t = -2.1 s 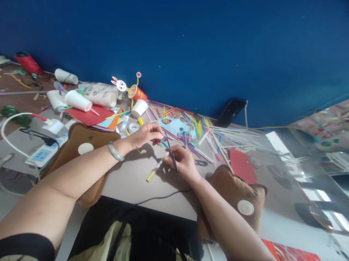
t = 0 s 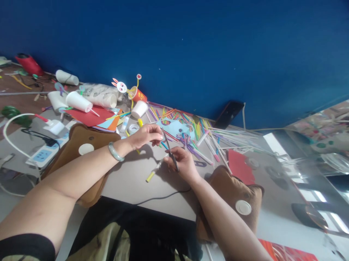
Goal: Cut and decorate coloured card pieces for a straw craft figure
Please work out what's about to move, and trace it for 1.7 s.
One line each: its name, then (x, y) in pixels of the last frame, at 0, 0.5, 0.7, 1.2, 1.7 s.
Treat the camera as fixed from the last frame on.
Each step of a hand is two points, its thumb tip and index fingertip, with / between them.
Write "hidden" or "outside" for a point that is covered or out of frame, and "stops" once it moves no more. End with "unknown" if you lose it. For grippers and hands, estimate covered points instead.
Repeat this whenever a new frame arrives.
black-handled scissors: (170, 152) (177, 148) stops
left hand: (162, 138)/(159, 138) (147, 119)/(146, 117) (127, 138)/(129, 135) (120, 139)/(121, 136) (118, 145)/(119, 142)
right hand: (163, 158)/(167, 153) (168, 148)/(172, 146) (168, 150)/(171, 147) (167, 149)/(170, 146) (170, 147)/(171, 145)

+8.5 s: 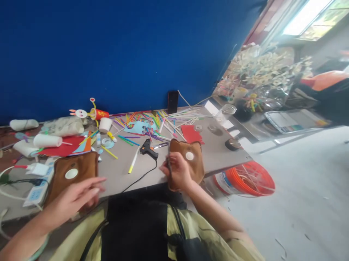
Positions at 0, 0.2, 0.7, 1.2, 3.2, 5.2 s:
black-handled scissors: (169, 167) (131, 175) (119, 162) (118, 171) hidden (119, 172)
clear drinking jar: (226, 113) (226, 113) (226, 113) (227, 114) hidden (233, 114)
left hand: (108, 189)/(113, 176) (139, 179)/(140, 163) (122, 161)/(125, 158) (120, 170)/(115, 168) unknown
right hand: (160, 169)/(167, 159) (133, 183)/(133, 173) (188, 143)/(194, 139) (216, 117)/(228, 115) unknown

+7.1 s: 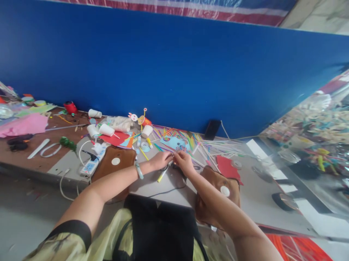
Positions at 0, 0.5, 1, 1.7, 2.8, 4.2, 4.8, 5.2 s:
black-handled scissors: (173, 157) (193, 153) (202, 156) stops
left hand: (173, 157)/(172, 160) (157, 144)/(159, 145) (158, 147)/(160, 148) (144, 133)/(144, 131) (150, 142)/(148, 138) (154, 145)/(151, 140) (152, 144)/(151, 139) (153, 142)/(151, 137)
right hand: (173, 150)/(174, 158) (203, 142)/(203, 149) (205, 147)/(206, 145) (166, 169)/(164, 171) (161, 172)/(161, 174) stops

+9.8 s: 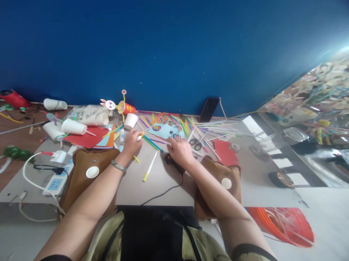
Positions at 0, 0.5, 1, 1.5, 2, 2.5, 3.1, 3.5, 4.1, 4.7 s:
light blue card with cut-out holes: (165, 130) (165, 130) (161, 132) (155, 134) (148, 132) (164, 135) stops
red card sheet: (226, 152) (226, 152) (226, 152) (226, 152) (226, 152) (220, 151) (224, 130) (177, 135) (157, 157) (149, 156)
left hand: (140, 138)/(143, 136) (149, 143)/(148, 144) (150, 142)/(149, 143) (150, 145)/(150, 131) (148, 140)/(144, 135) (149, 141)/(147, 129) (154, 162)/(154, 157) (155, 152)/(154, 149) (148, 155)/(150, 152) (142, 152)/(144, 148)
right hand: (169, 145)/(167, 142) (165, 148)/(162, 145) (170, 127)/(171, 128) (157, 140)/(162, 140) (193, 139)/(194, 138) (213, 144)/(220, 144) (224, 135)/(224, 136) (177, 150)/(173, 150) (157, 172)/(158, 174) (197, 145)/(195, 145)

